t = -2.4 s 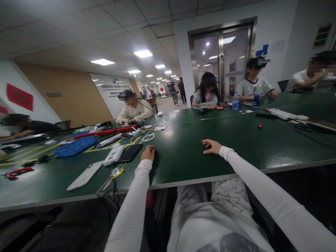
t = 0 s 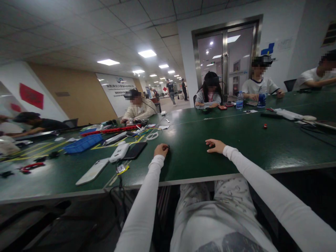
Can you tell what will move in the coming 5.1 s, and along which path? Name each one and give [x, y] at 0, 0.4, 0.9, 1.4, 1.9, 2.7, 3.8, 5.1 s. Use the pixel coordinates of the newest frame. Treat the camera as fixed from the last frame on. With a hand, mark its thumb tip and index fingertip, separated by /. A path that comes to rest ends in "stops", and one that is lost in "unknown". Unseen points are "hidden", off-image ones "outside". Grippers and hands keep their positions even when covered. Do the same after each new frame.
small black earbud case: [167, 148] [204, 145] [209, 145] [209, 146] [209, 144] [147, 152] stops
left hand: [168, 149]/[167, 146] [202, 146]/[202, 143] [206, 145]/[205, 142] [192, 137]/[189, 137] [205, 144]/[205, 142] [148, 150]/[145, 149] stops

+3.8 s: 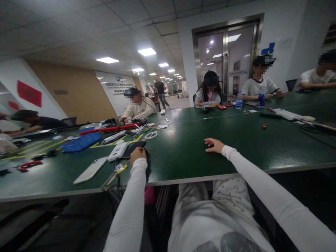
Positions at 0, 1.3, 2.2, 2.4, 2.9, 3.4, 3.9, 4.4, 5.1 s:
small black earbud case: [145, 152] [147, 151] [158, 150] [177, 147] [208, 144] [208, 145] [207, 145] [205, 142] [162, 148]
tiny dark earbud: hidden hidden hidden hidden hidden [199, 137] [174, 138] hidden hidden
left hand: [145, 150]/[143, 150] [145, 151]/[145, 149] [157, 151]/[159, 148] [175, 148]/[177, 145] [206, 145]/[205, 142] [201, 140]/[199, 137] [177, 137]/[175, 137] [203, 142]/[201, 139] [161, 147]/[161, 144]
right hand: [207, 151]/[205, 140] [207, 151]/[205, 141] [207, 151]/[205, 141] [207, 151]/[205, 141] [207, 151]/[205, 139] [207, 152]/[205, 138] [207, 151]/[205, 139] [206, 146]/[205, 137] [207, 143]/[207, 139]

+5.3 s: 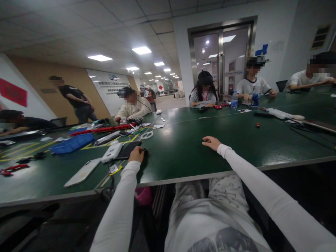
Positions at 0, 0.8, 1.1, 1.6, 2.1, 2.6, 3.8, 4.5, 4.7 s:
small black earbud case: [145, 153] [143, 152] [144, 152] [144, 152] [175, 147] [203, 144] [203, 144] [203, 143] [193, 144]
left hand: [144, 152]/[143, 149] [142, 152]/[141, 150] [143, 152]/[142, 150] [144, 153]/[143, 151] [175, 148]/[175, 145] [200, 145]/[200, 143] [176, 136]/[175, 136] [201, 146]/[201, 143] [193, 145]/[194, 142]
right hand: [203, 144]/[203, 140] [203, 145]/[203, 142] [203, 145]/[203, 142] [203, 145]/[203, 142] [203, 151]/[200, 140] [202, 152]/[201, 139] [203, 151]/[201, 136] [202, 151]/[201, 137] [202, 148]/[202, 136]

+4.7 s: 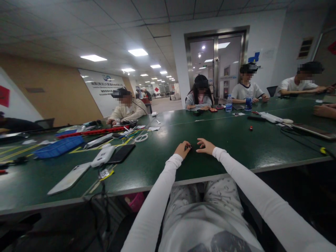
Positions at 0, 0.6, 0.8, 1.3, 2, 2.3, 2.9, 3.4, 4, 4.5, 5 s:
small black earbud case: [188, 148] [145, 155] [144, 155] [145, 154] [145, 154] [146, 154] [146, 154] [147, 154] [146, 154] [175, 148] [200, 147]
left hand: [189, 149]/[190, 146] [145, 154]/[143, 151] [142, 153]/[140, 151] [144, 154]/[143, 152] [145, 154]/[145, 152] [146, 154]/[145, 152] [146, 154]/[145, 152] [146, 154]/[146, 152] [146, 155]/[146, 152] [176, 150]/[177, 147] [197, 149]/[198, 146]

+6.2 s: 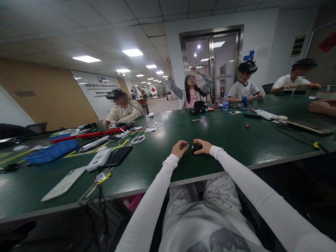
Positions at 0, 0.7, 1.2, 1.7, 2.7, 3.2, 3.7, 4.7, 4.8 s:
small black earbud case: [196, 147] [172, 150] [138, 157] [138, 158] [138, 158] [138, 158] [139, 157] [172, 151] [182, 149]
left hand: [187, 147]/[186, 144] [170, 150]/[171, 147] [135, 158]/[134, 154] [135, 157]/[132, 156] [136, 157]/[135, 156] [137, 157]/[135, 155] [138, 157]/[136, 156] [174, 151]/[173, 149] [184, 150]/[183, 148]

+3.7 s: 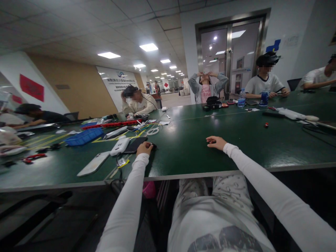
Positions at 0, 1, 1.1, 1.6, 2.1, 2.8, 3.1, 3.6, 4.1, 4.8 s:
small black earbud case: [153, 146] [184, 143] [193, 142] [209, 142] [209, 141] [210, 141] [208, 141] [207, 142] [209, 139] [151, 145]
tiny dark earbud: hidden hidden hidden hidden hidden hidden [202, 134] [188, 131] hidden hidden
left hand: [152, 146]/[150, 144] [186, 143]/[185, 141] [195, 143]/[194, 141] [207, 142]/[207, 140] [206, 141]/[205, 140] [206, 142]/[206, 140] [202, 137]/[201, 135] [190, 132]/[188, 132] [206, 140]/[206, 137] [153, 144]/[151, 143]

